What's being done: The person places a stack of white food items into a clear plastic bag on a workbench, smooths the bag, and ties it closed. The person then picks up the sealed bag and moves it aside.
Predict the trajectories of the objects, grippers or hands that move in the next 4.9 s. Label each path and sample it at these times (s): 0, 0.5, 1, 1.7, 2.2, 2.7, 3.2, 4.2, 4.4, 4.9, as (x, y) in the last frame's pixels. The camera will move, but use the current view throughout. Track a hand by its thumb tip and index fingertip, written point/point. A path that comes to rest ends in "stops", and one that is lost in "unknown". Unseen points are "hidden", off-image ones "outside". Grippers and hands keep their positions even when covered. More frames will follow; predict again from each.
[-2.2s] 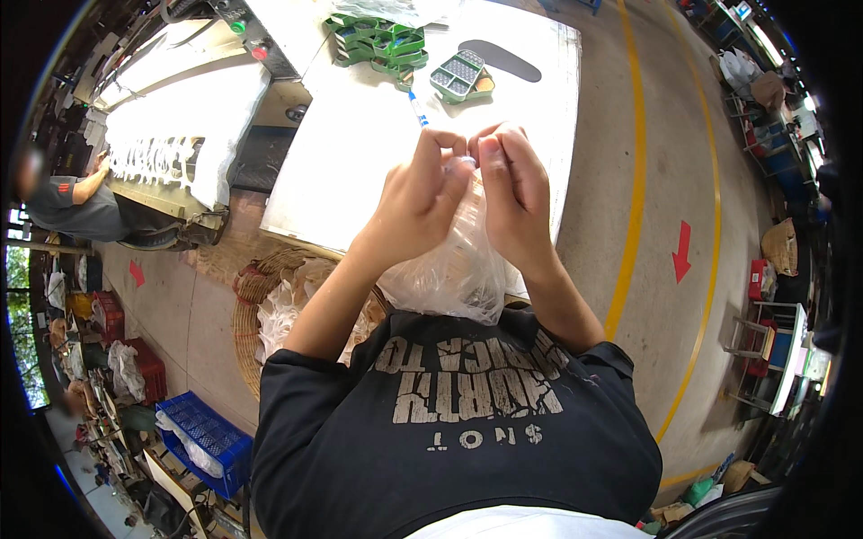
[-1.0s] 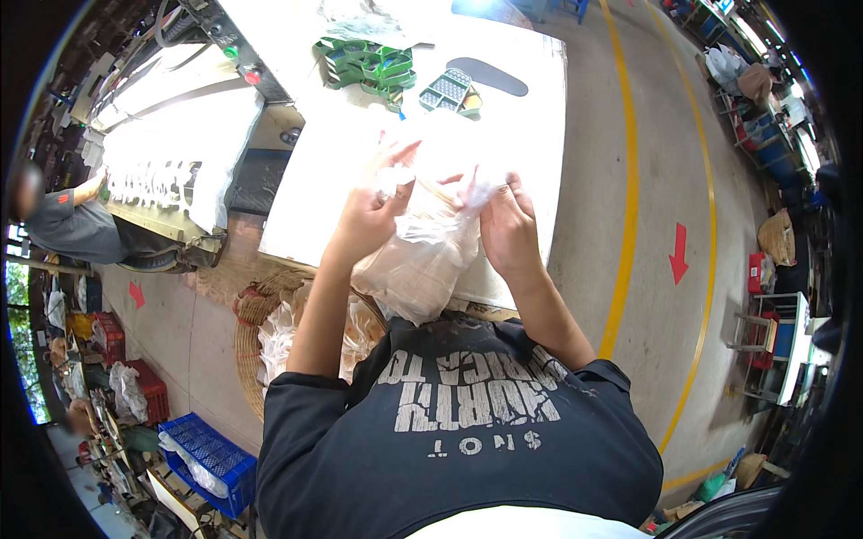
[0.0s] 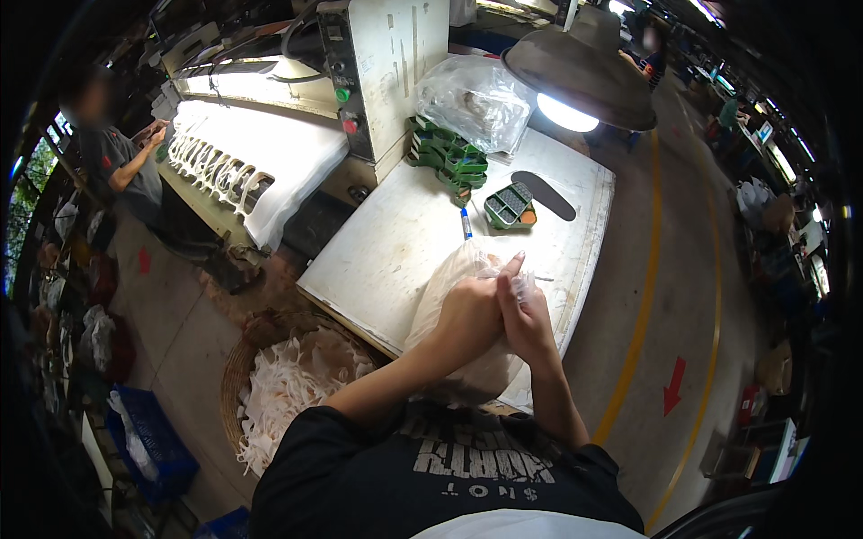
clear plastic bag of stacked white pieces: (461, 323) (446, 327) (441, 326) (437, 325) (427, 313) (458, 328) (454, 343) (469, 334) (468, 331) (463, 324)
left hand: (509, 300)/(519, 256) (471, 302)/(468, 243) (463, 293)/(457, 256) (441, 260)/(452, 273) (407, 249)/(417, 263) (455, 327)/(454, 335) (416, 340)/(425, 344) (467, 333)/(477, 337) (460, 324)/(470, 329) (430, 306)/(437, 315)
right hand: (501, 284)/(493, 296) (501, 267)/(475, 278) (461, 284)/(470, 276) (453, 277)/(472, 285) (430, 310)/(441, 321) (491, 317)/(498, 344) (486, 338)/(499, 361) (479, 347)/(479, 332) (475, 346)/(474, 330) (441, 336)/(448, 315)

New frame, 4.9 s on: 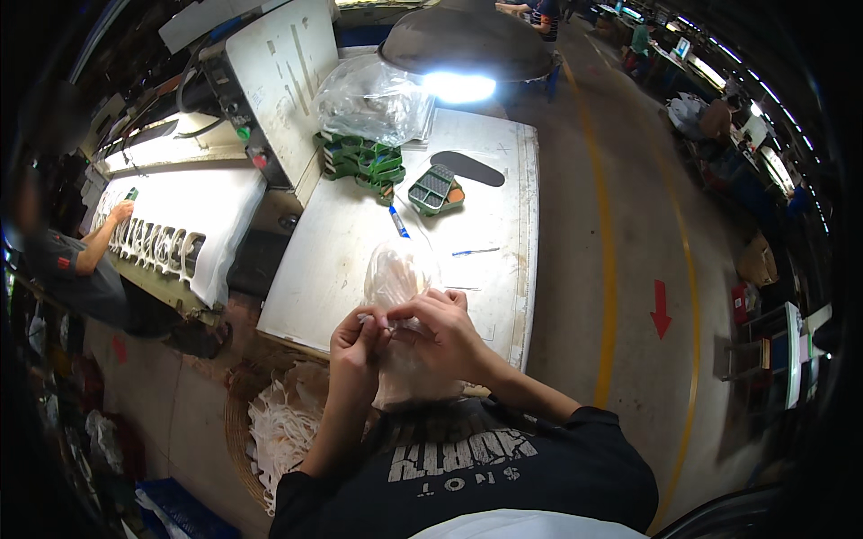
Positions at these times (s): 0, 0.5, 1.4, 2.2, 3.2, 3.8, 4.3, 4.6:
clear plastic bag of stacked white pieces: (409, 323) (406, 311) (398, 316) (396, 367) (392, 451) (393, 429) (393, 406) (354, 379)
left hand: (371, 315)/(381, 322) (363, 313)/(351, 283) (378, 327)/(385, 314) (381, 343)/(374, 337) (377, 421)/(376, 419) (380, 403)/(376, 408) (369, 390)/(366, 398) (282, 358)/(287, 366)
right hand: (392, 342)/(392, 319) (394, 342)/(391, 328) (398, 326)/(391, 319) (399, 356)/(403, 359) (393, 442)/(402, 442) (396, 444)/(404, 448) (405, 435)/(413, 438) (445, 307)/(440, 295)

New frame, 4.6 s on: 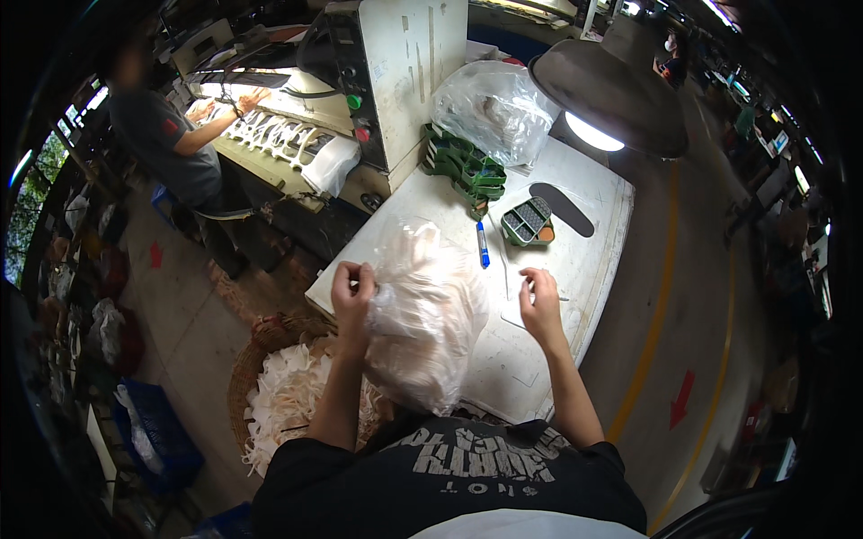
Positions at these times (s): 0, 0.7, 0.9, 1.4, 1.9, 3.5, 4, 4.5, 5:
clear plastic bag of stacked white pieces: (423, 314) (430, 325) (432, 320) (441, 321) (439, 319) (432, 318) (439, 317) (509, 340) (695, 321)
thin blue ballpoint pen: (550, 295) (552, 273) (552, 279) (554, 231) outside (582, 307) (643, 393) (628, 444) (600, 447)
left hand: (366, 265)/(365, 277) (347, 318)/(344, 320) (348, 304)/(348, 309) (358, 305)/(357, 309) (360, 306)/(358, 310) (342, 289)/(351, 298) (353, 322)/(358, 319) (418, 306)/(437, 326) (704, 343)/(698, 351)
right hand: (524, 287)/(523, 275) (554, 283)/(555, 279) (551, 282)/(552, 278) (553, 227)/(547, 221) (401, 15)/(398, 5) (537, 242)/(540, 247) (656, 363)/(649, 380) (679, 428)/(667, 438) (693, 383)/(714, 331)

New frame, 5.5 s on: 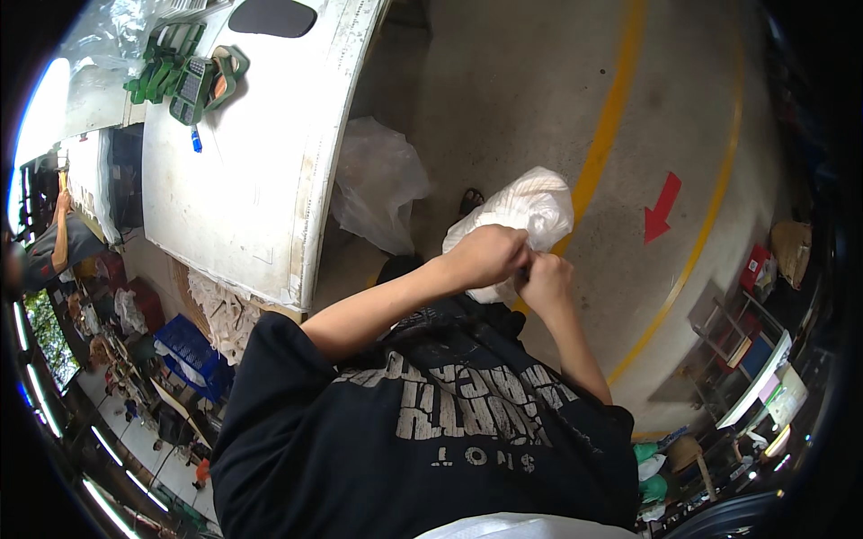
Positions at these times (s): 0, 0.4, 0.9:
clear plastic bag of stacked white pieces: (515, 222) (536, 221) (531, 218)
thin blue ballpoint pen: (512, 294) (566, 253) (577, 250)
left hand: (521, 253)/(514, 245) (433, 217)/(428, 207) (399, 200)/(392, 204)
right hand: (518, 266)/(525, 264) (555, 249)/(563, 259) (564, 245)/(564, 265)

